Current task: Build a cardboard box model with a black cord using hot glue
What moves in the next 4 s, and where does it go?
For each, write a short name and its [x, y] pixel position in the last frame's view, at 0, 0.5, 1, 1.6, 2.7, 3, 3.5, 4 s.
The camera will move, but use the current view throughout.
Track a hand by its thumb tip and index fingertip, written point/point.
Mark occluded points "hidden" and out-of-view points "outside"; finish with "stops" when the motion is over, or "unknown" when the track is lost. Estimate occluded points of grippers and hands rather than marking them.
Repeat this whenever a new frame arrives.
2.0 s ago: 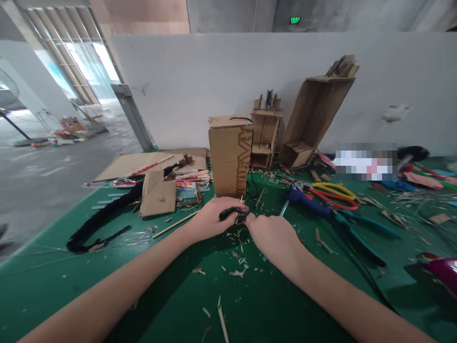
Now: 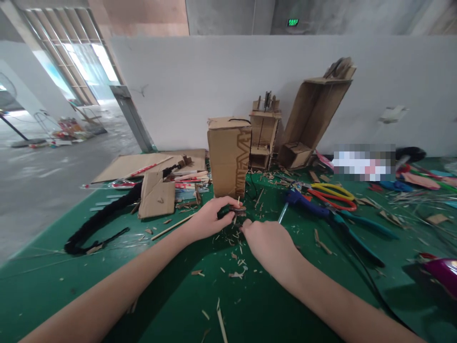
right hand: [255, 230]/[251, 231] [255, 228]/[248, 225] [255, 231]/[250, 233] [255, 231]/[249, 227] [248, 225]/[251, 229] [247, 228]/[250, 230] [247, 222]/[251, 225] [251, 228]/[249, 230]

